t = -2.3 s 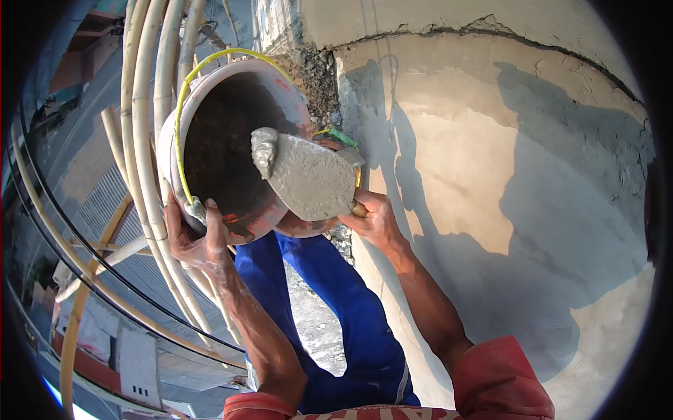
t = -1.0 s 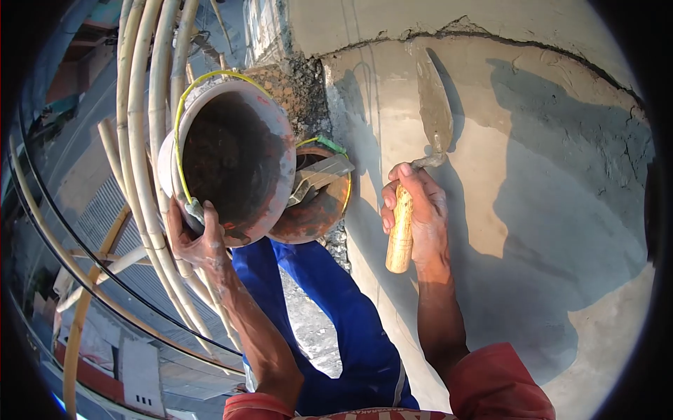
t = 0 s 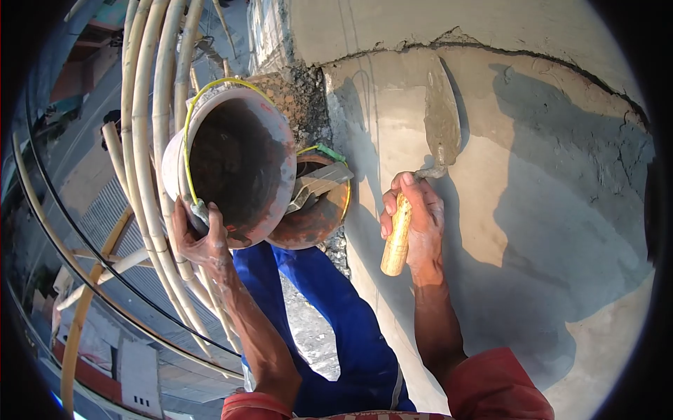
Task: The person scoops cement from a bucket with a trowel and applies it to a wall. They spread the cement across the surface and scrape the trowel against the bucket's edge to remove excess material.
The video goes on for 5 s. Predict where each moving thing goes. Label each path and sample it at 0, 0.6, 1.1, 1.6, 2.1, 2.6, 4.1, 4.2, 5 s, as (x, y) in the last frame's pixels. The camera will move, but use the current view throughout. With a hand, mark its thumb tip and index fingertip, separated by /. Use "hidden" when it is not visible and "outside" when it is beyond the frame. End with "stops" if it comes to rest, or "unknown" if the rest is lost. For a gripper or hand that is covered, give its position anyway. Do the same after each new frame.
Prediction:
white bucket with yellow handle: (230, 166) (235, 167) (230, 168) (231, 168) (230, 170) (231, 171) outside outside outside
wooden-handled pointed trowel: (433, 166) (451, 178) (411, 155) (400, 145) (458, 166) (541, 210) (467, 355) (461, 359) (453, 403)
left hand: (211, 203)/(180, 193) (208, 204)/(179, 195) (207, 206)/(179, 197) (208, 206)/(181, 196) (209, 208)/(182, 196) (210, 219)/(181, 199) outside outside unknown
right hand: (409, 172)/(394, 189) (424, 183)/(411, 199) (397, 158)/(386, 180) (386, 146)/(378, 167) (444, 170)/(428, 193) (517, 224)/(487, 246) (452, 385)/(462, 370) (454, 383)/(465, 368) (451, 407)/(453, 395)

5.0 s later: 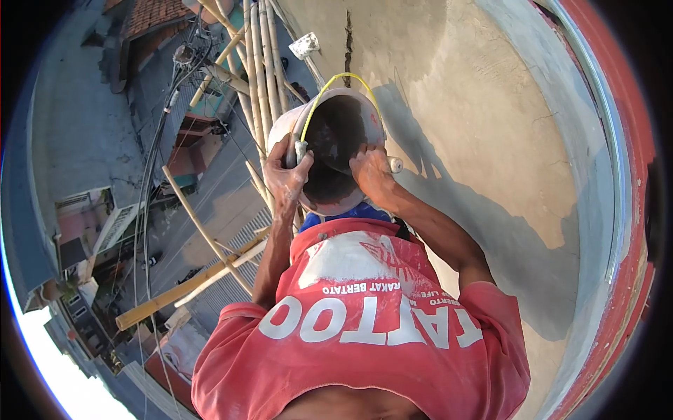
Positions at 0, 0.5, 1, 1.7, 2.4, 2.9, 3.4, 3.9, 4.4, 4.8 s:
white bucket with yellow handle: (329, 151) (338, 160) (331, 156) (334, 158) (338, 154) (335, 152) (326, 149) (309, 146) (308, 144) (314, 147)
wooden-handled pointed trowel: (355, 160) (353, 173) (367, 179) (375, 181) (378, 170) (377, 169) (376, 168) (378, 166) (379, 161) (384, 162)
left hand: (310, 154)/(294, 135) (320, 161)/(305, 143) (308, 160)/(293, 144) (311, 162)/(297, 149) (309, 161)/(297, 145) (303, 157)/(291, 142) (296, 156)/(285, 142) (286, 152)/(275, 139) (281, 154)/(270, 141) (283, 158)/(269, 146)
right hand: (360, 166)/(362, 163) (354, 181)/(353, 181) (392, 194)/(394, 179) (389, 197)/(394, 187) (390, 197)/(393, 187) (391, 189)/(388, 194) (387, 189)/(387, 196) (386, 179)/(386, 187) stops

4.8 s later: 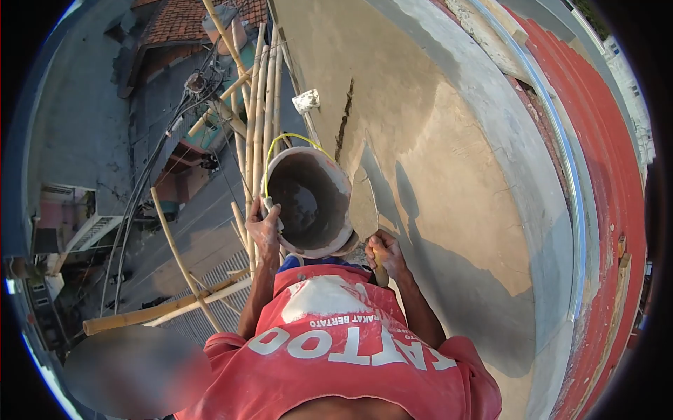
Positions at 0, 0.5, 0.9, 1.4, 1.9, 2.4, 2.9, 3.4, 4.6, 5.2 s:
white bucket with yellow handle: (306, 202) (306, 210) (297, 203) (283, 204) (286, 201) (292, 199) (293, 201) (296, 198) (291, 207) (287, 205)
wooden-handled pointed trowel: (368, 223) (360, 202) (362, 158) (362, 130) (353, 136) (353, 143) (358, 140) (354, 140) (345, 147) (340, 145)
left hand: (277, 207)/(265, 194) (280, 217)/(271, 208) (278, 211)/(271, 204) (263, 218)/(255, 210) (264, 213)/(257, 206) (270, 212)/(260, 205) (272, 211)/(264, 204) (274, 210)/(266, 203) (267, 219)/(258, 211) (261, 217)/(251, 211)
right hand: (371, 237)/(371, 246) (363, 212)/(364, 223) (354, 190)/(366, 185) (349, 152)/(359, 151) (344, 155)/(353, 156) (345, 158)/(352, 160) (348, 153)/(356, 157) (345, 157)/(353, 160) (342, 158)/(336, 166) (341, 150)/(334, 162)

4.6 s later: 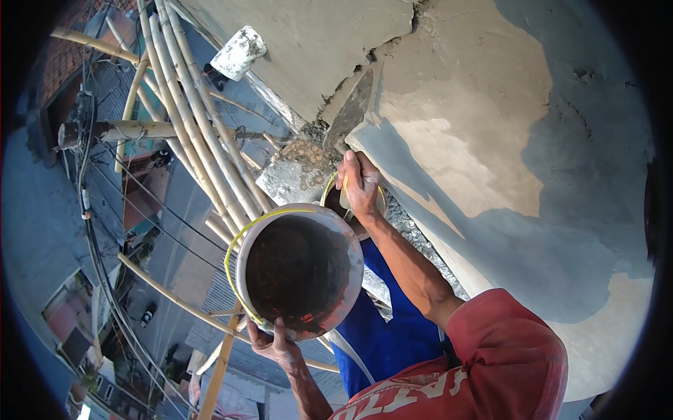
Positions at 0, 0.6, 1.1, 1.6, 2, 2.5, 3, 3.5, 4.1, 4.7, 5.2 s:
white bucket with yellow handle: (299, 271) (293, 274) (292, 272) (293, 272) (295, 270) (297, 271) (297, 271) (302, 265) (330, 266) (373, 314) (379, 320)
wooden-handled pointed trowel: (345, 128) (334, 127) (334, 121) (340, 129) (348, 109) (348, 87) (363, 145) (379, 185) (359, 251) (375, 280) (374, 271)
left hand: (280, 320)/(256, 306) (272, 328)/(248, 316) (273, 325)/(250, 313) (272, 324)/(245, 311) (272, 324)/(246, 310) (275, 323)/(249, 309) (276, 323)/(251, 310) (279, 314)/(254, 301) (309, 306)/(278, 290) (335, 341)/(300, 318) (339, 349)/(307, 329)
right hand: (349, 152)/(343, 170) (340, 139)/(334, 163) (341, 128)/(336, 151) (345, 140)/(341, 161) (348, 133)/(349, 155) (352, 107)/(347, 134) (369, 170)/(371, 185) (385, 214)/(388, 214) (380, 263)/(381, 251) (393, 297)/(401, 285) (397, 284)/(400, 277)

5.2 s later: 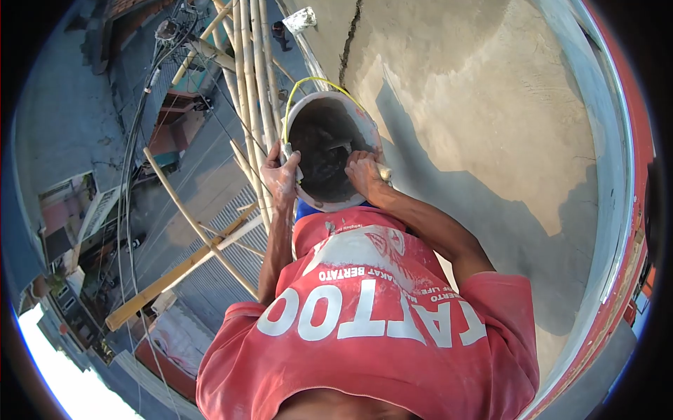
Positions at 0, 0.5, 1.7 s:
wooden-handled pointed trowel: (342, 153) (337, 138) (346, 165)
right hand: (356, 171)/(360, 167) (350, 152)/(351, 144) (363, 175)/(360, 169)

